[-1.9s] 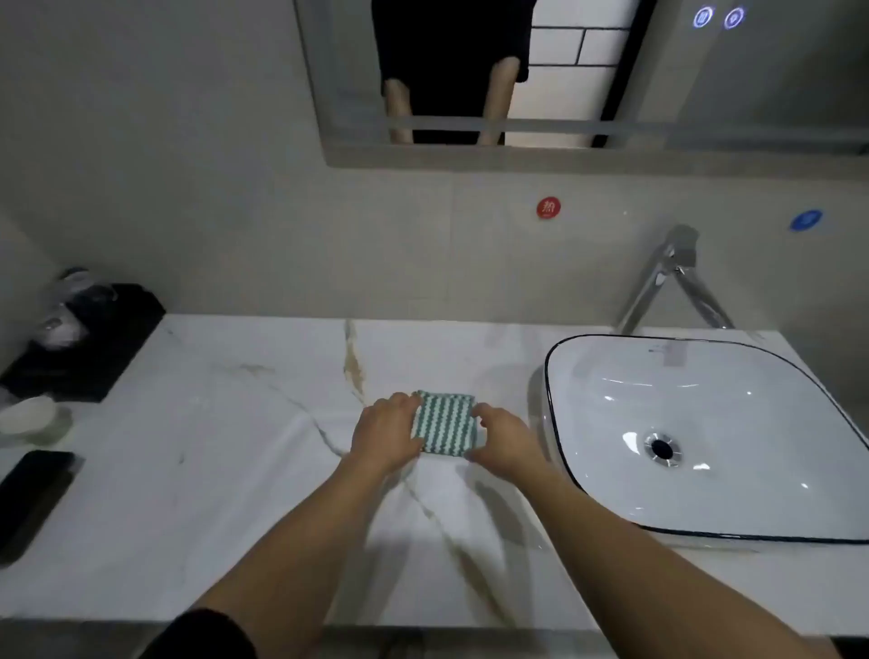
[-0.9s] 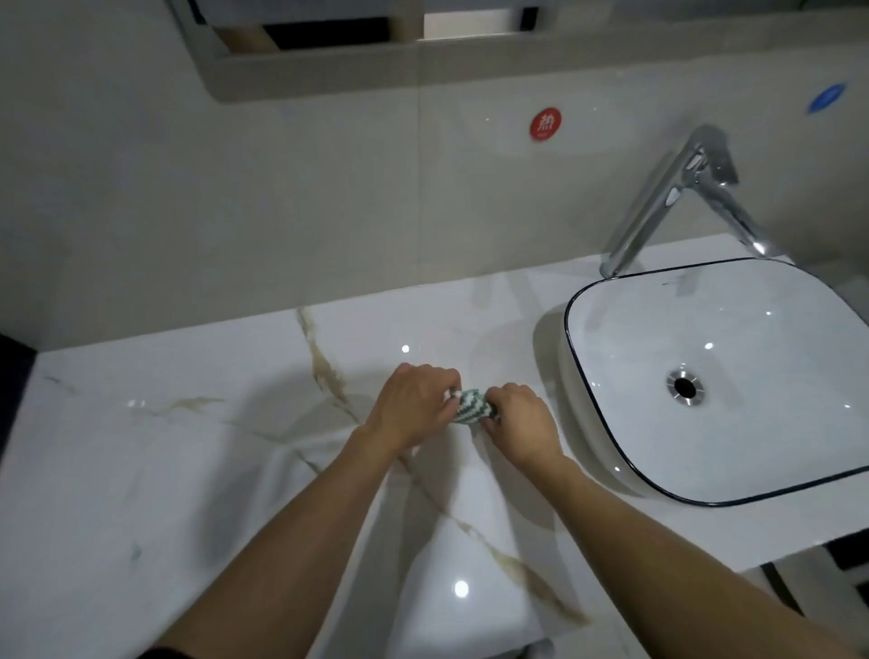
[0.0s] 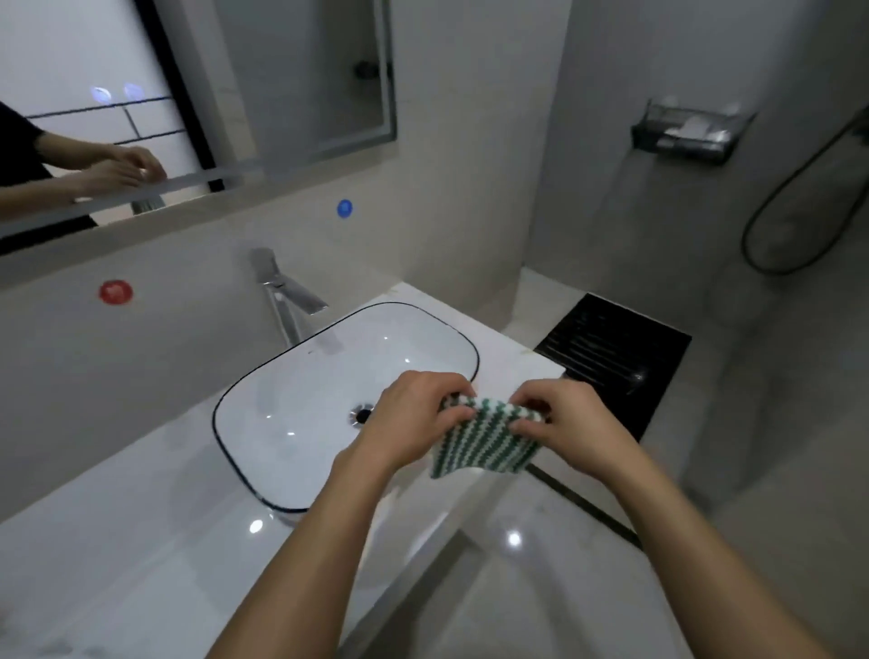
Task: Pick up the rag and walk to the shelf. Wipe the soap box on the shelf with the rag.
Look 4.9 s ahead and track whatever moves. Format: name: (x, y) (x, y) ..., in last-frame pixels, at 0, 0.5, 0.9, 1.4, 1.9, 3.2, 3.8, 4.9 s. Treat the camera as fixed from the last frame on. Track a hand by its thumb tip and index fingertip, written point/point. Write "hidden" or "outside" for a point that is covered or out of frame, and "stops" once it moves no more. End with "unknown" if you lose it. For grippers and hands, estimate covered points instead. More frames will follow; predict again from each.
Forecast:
green and white striped rag: (485, 436) (679, 401) (691, 301) (702, 239) (703, 181) (685, 120) (682, 103) (715, 79)
white soap box with clear lid: (694, 129) (694, 129) (694, 129) (694, 129) (694, 129) (694, 129) (694, 129) (705, 104)
left hand: (472, 405)/(472, 402) (662, 370)/(661, 369) (680, 284)/(684, 282) (698, 230)/(694, 228) (699, 169)/(695, 172) (684, 113)/(686, 112) (680, 100)/(682, 101) (714, 83)/(718, 79)
right hand: (509, 429)/(509, 421) (703, 387)/(693, 384) (716, 295)/(710, 296) (716, 229)/(713, 228) (716, 175)/(712, 174) (695, 114)/(694, 113) (710, 124)/(717, 126) (703, 98)/(711, 92)

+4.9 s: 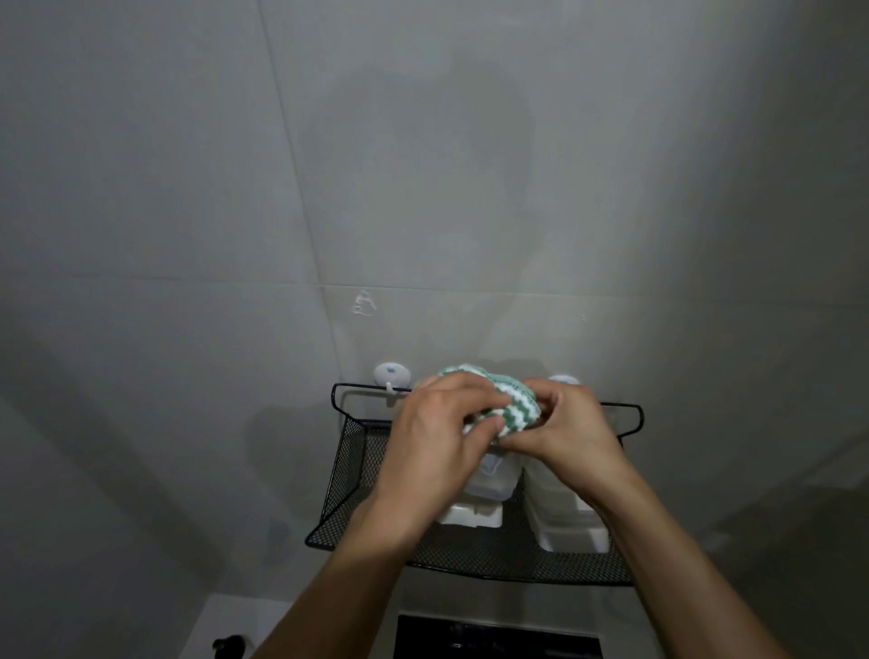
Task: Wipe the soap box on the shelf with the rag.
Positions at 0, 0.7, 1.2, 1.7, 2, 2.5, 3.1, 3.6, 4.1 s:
green and white striped rag: (500, 398) (474, 362) (459, 404) (443, 416) (421, 411) (462, 428) (437, 409) (453, 352) (479, 357)
white soap box with clear lid: (497, 459) (493, 419) (525, 380) (491, 368) (495, 396) (480, 370) (486, 368) (487, 379) (499, 373)
left hand: (502, 413)/(508, 391) (483, 363)/(490, 339) (477, 387)/(457, 374) (448, 382)/(423, 380) (439, 381)/(421, 370) (461, 385)/(444, 403) (448, 379)/(427, 394) (462, 396)/(462, 355) (492, 409)/(495, 376)
right hand: (485, 445)/(494, 409) (522, 410)/(521, 370) (555, 370)/(558, 345) (522, 385)/(544, 349) (525, 399)/(519, 380) (508, 399)/(509, 386) (504, 397)/(502, 384) (510, 395)/(492, 378) (524, 391)/(506, 380)

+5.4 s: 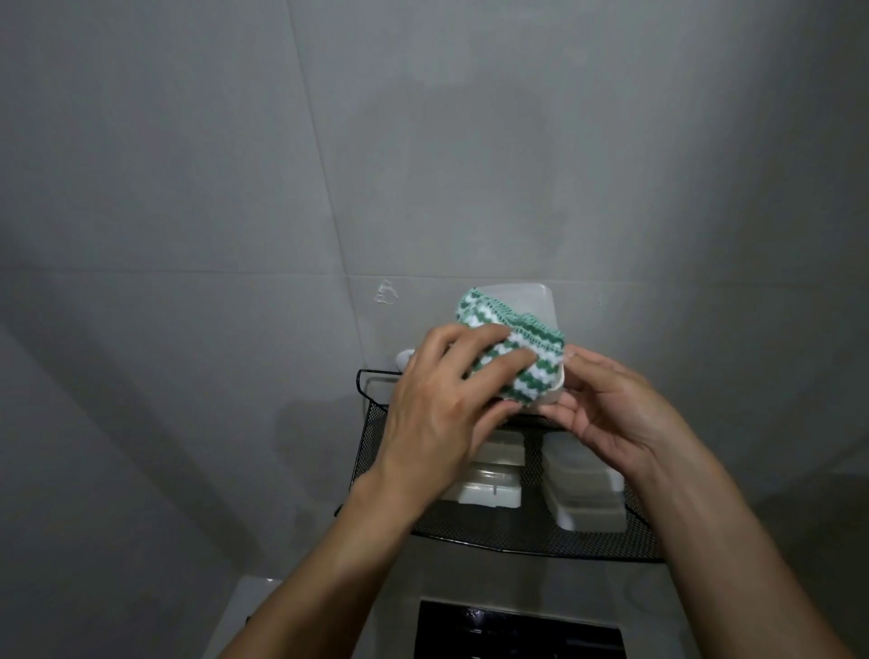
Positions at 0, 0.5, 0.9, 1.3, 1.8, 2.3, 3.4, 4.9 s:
green and white striped rag: (513, 345) (479, 357) (454, 362) (436, 360) (474, 346) (504, 349) (489, 350) (490, 341)
white soap box with clear lid: (520, 340) (513, 346) (500, 368) (494, 400) (496, 388) (510, 404) (510, 387) (508, 381)
left hand: (515, 397)/(515, 347) (482, 406)/(473, 332) (458, 381)/(462, 321) (446, 361)/(442, 325) (483, 368)/(472, 331) (499, 388)/(532, 361) (491, 365)/(509, 346) (470, 342)/(498, 319)
right hand: (554, 355)/(528, 347) (543, 343)/(549, 296) (529, 388)/(523, 344) (519, 391)/(508, 385) (510, 381)/(505, 359) (529, 390)/(509, 368) (537, 362)/(505, 357) (535, 348)/(511, 345)

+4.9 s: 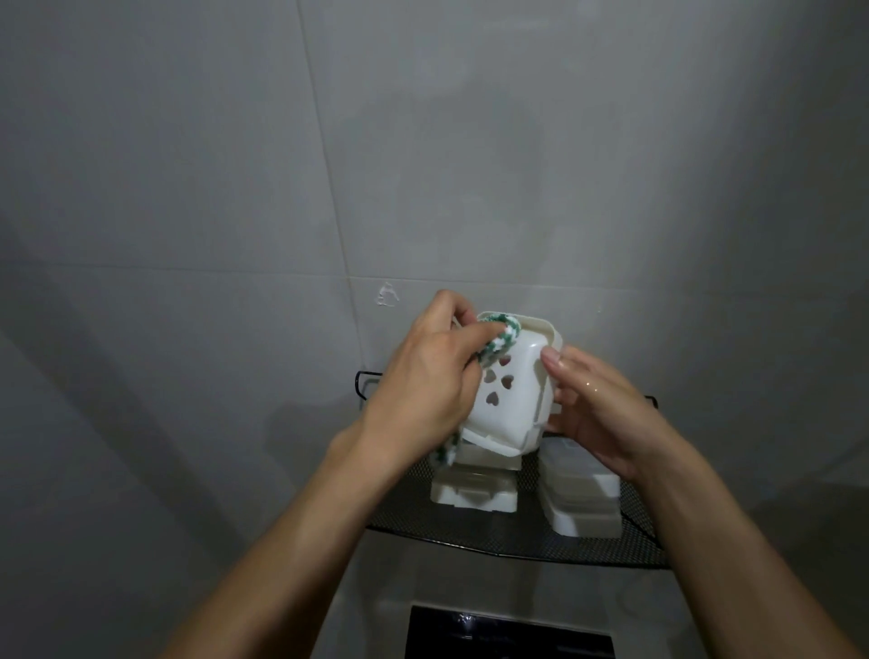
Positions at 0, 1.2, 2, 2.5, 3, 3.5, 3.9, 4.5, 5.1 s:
green and white striped rag: (492, 345) (497, 346) (530, 369) (530, 384) (493, 338) (519, 449) (497, 447) (505, 497) (482, 496)
white soap box with clear lid: (508, 385) (506, 394) (524, 379) (522, 362) (512, 374) (529, 368) (560, 377) (568, 393) (525, 388)
left hand: (471, 345)/(499, 323) (490, 344)/(506, 323) (532, 373)/(552, 366) (544, 409)/(565, 418) (493, 358)/(497, 344) (523, 404)/(518, 401) (489, 398)/(490, 408) (512, 522)/(506, 498) (482, 369)/(474, 346)
right hand: (536, 353)/(512, 350) (524, 350)/(499, 356) (532, 343)/(505, 343) (546, 340)/(519, 336) (536, 343)/(519, 334) (549, 354)/(548, 337) (579, 362)/(585, 339) (584, 386)/(585, 359) (553, 393)/(549, 347)

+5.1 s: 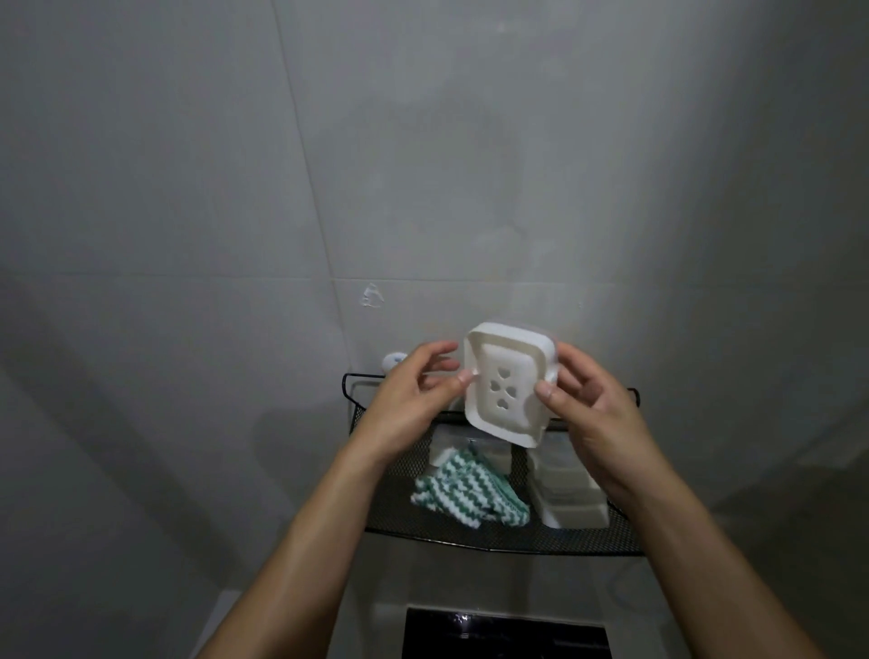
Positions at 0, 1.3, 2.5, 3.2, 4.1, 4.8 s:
green and white striped rag: (470, 490) (470, 490) (494, 502) (425, 376) (460, 373) (508, 370)
white soap box with clear lid: (509, 383) (490, 398) (543, 413) (529, 407) (511, 384) (504, 358)
left hand: (467, 366)/(459, 344) (436, 371)/(434, 361) (472, 505)/(503, 481) (427, 379)/(418, 370) (503, 390)/(489, 349) (533, 410)/(545, 361)
right hand: (536, 387)/(532, 343) (534, 448)/(526, 368) (588, 421)/(567, 402) (573, 415)/(553, 398) (529, 393)/(517, 372) (550, 374)/(531, 351)

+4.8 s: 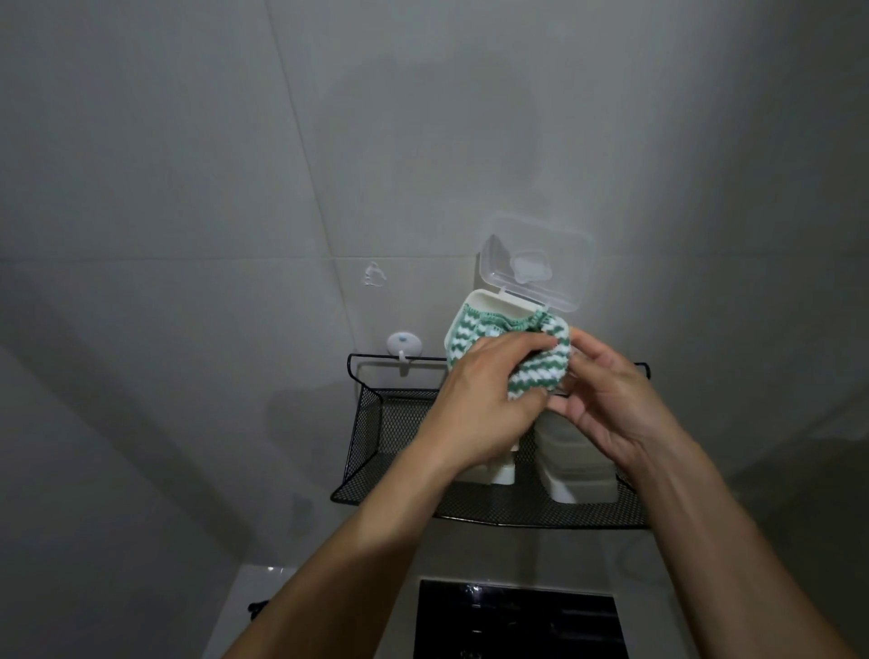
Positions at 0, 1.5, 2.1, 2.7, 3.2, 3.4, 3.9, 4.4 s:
green and white striped rag: (513, 345) (468, 367) (461, 361) (463, 414) (461, 442) (476, 459) (472, 474) (472, 474)
white soap box with clear lid: (509, 334) (522, 362) (507, 372) (510, 378) (548, 389) (553, 392) (547, 411) (544, 396)
left hand: (539, 386)/(552, 337) (474, 395)/(478, 368) (469, 361)/(462, 338) (456, 382)/(443, 379) (455, 415)/(448, 405) (483, 449)/(484, 427) (448, 360)/(461, 319) (437, 360)/(437, 379)
right hand: (557, 350)/(537, 327) (564, 364)/(546, 352) (543, 370)/(530, 359) (548, 379)/(533, 366) (586, 389)/(578, 380) (591, 385)/(590, 379) (561, 366)/(560, 372) (568, 348)/(553, 353)

